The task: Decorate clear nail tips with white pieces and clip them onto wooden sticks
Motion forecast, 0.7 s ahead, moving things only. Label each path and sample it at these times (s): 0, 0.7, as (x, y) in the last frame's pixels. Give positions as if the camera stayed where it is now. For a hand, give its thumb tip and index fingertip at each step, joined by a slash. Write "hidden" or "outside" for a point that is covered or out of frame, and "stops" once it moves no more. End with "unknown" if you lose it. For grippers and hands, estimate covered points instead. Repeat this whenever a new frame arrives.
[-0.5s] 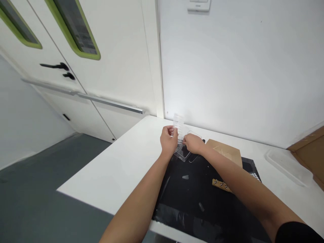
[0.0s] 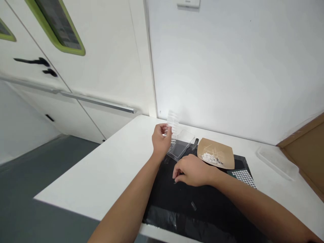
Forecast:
clear nail tip: (175, 182) (177, 193)
right hand: (177, 176)/(176, 177) (170, 149)/(175, 145)

